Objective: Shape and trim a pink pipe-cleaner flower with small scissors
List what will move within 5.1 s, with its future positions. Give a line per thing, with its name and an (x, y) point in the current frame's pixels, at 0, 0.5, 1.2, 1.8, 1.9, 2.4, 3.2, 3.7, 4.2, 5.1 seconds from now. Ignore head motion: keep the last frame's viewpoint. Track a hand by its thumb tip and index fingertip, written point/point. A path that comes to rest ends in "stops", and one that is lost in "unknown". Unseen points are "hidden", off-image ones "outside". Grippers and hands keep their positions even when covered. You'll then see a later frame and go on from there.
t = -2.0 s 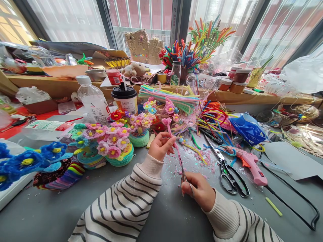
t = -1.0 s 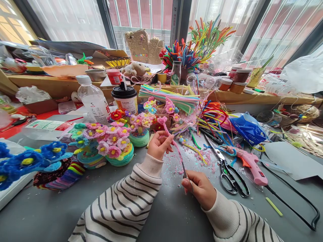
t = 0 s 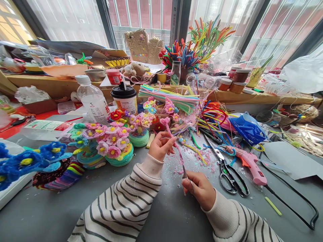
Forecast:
pink pipe-cleaner flower: (171, 134) (169, 134) (173, 136) (172, 134) (172, 135) (174, 135) (171, 135) (172, 135) (179, 138) (176, 134)
left hand: (177, 139)/(171, 137) (175, 137)/(168, 136) (178, 140)/(173, 138) (177, 139)/(172, 137) (177, 139)/(172, 137) (178, 140)/(175, 144) (177, 138)/(173, 143) (175, 138)/(173, 142) (182, 144)/(178, 147) (180, 141)/(179, 138)
right hand: (182, 179)/(187, 194) (181, 179)/(189, 193) (188, 183)/(183, 196) (182, 179)/(187, 193) (182, 178)/(188, 193) (182, 183)/(188, 193) (181, 179)/(190, 190) (183, 182)/(186, 193) (184, 183)/(185, 193) (180, 179)/(192, 189)

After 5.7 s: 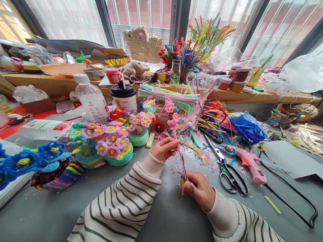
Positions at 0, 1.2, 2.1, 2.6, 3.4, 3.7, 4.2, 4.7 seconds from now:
left hand: (179, 143)/(178, 144) (182, 144)/(176, 147) (181, 144)/(177, 146) (182, 144)/(177, 147) (182, 145)/(176, 148) (183, 147)/(176, 150) (183, 145)/(176, 148) (181, 144)/(175, 147)

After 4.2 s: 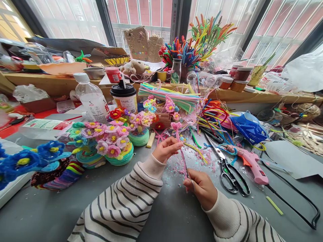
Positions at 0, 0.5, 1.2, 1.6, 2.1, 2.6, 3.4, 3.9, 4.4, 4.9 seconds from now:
pink pipe-cleaner flower: (178, 138) (177, 138) (179, 139) (179, 139) (176, 137) (179, 139) (170, 135) (167, 133) (175, 136) (178, 136)
small metal scissors: (186, 173) (187, 175) (185, 174) (186, 174) (188, 172) (187, 173) (188, 172) (190, 169) (195, 165) (197, 164)
left hand: (183, 145)/(176, 148) (182, 144)/(175, 147) (184, 147)/(177, 150) (184, 147)/(176, 149) (183, 144)/(176, 147) (184, 147)/(177, 150) (176, 138)/(171, 141) (172, 134)/(168, 137) (181, 142)/(175, 143) (185, 147)/(181, 142)
right hand: (183, 178)/(190, 190) (184, 181)/(189, 191) (185, 183)/(185, 191) (185, 180)/(187, 191) (184, 179)/(187, 189) (186, 182)/(186, 191) (184, 177)/(190, 189) (186, 174)/(191, 186) (183, 170)/(183, 172) (186, 168)/(185, 170)

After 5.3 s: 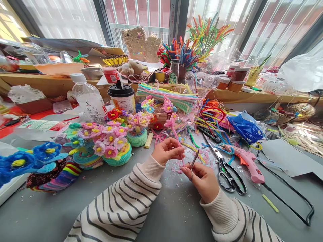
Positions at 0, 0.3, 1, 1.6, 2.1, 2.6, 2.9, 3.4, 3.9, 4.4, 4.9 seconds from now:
pink pipe-cleaner flower: (176, 136) (175, 138) (171, 134) (170, 134) (168, 132) stops
small metal scissors: (193, 163) (192, 163) (186, 169) (181, 177) (181, 176) stops
left hand: (185, 150)/(179, 147) (184, 150)/(177, 148) (179, 142)/(174, 141) (178, 142)/(172, 141) (177, 141)/(171, 140) (174, 138)/(167, 138) (172, 137)/(166, 137) (174, 138)/(168, 138) stops
right hand: (183, 169)/(182, 173) (183, 168)/(181, 173) (186, 176)/(181, 185) (176, 191)/(182, 195) (174, 186)/(190, 191) (175, 181)/(191, 189) (176, 181)/(191, 188) (173, 186)/(187, 191) (174, 184)/(189, 190) (176, 182)/(192, 189) (174, 185)/(188, 190)

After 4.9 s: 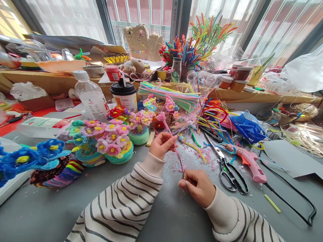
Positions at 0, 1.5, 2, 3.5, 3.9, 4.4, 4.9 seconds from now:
left hand: (178, 137)/(171, 138) (176, 137)/(169, 138) (179, 140)/(173, 142) (181, 141)/(174, 142) (179, 140)/(173, 141) (181, 142)/(175, 144) (179, 140)/(173, 141)
right hand: (176, 183)/(190, 188) (176, 184)/(190, 188) (176, 182)/(190, 187) (178, 179)/(191, 186) (179, 177)/(192, 187) (177, 181)/(191, 186) (178, 178)/(192, 187)

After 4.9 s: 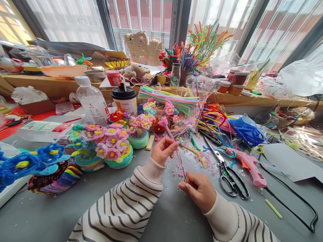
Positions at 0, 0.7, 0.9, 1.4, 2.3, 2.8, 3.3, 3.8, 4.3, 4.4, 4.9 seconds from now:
pink pipe-cleaner flower: (171, 135) (170, 134) (169, 134) (167, 133) (171, 131) (165, 136) (163, 153) (183, 160) (179, 184) stops
small metal scissors: (184, 176) (184, 176) (184, 175) (182, 179) (185, 175) (193, 167) (193, 165) (196, 164) stops
left hand: (179, 144)/(173, 145) (178, 143)/(172, 144) (177, 142)/(172, 144) (174, 140)/(169, 142) (178, 143)/(174, 141) (181, 144)/(182, 143) (181, 145)/(185, 144) (182, 148)/(187, 141) (190, 161)/(189, 157) (190, 162)/(189, 158) (189, 161)/(184, 156)
right hand: (178, 183)/(192, 192) (179, 182)/(192, 191) (178, 182)/(192, 191) (174, 192)/(188, 194) (180, 180)/(191, 191) (189, 169)/(190, 185) (189, 167)/(189, 183) (193, 167)/(190, 183) (194, 173)/(188, 183) (194, 175)/(186, 182) (197, 175)/(187, 182)

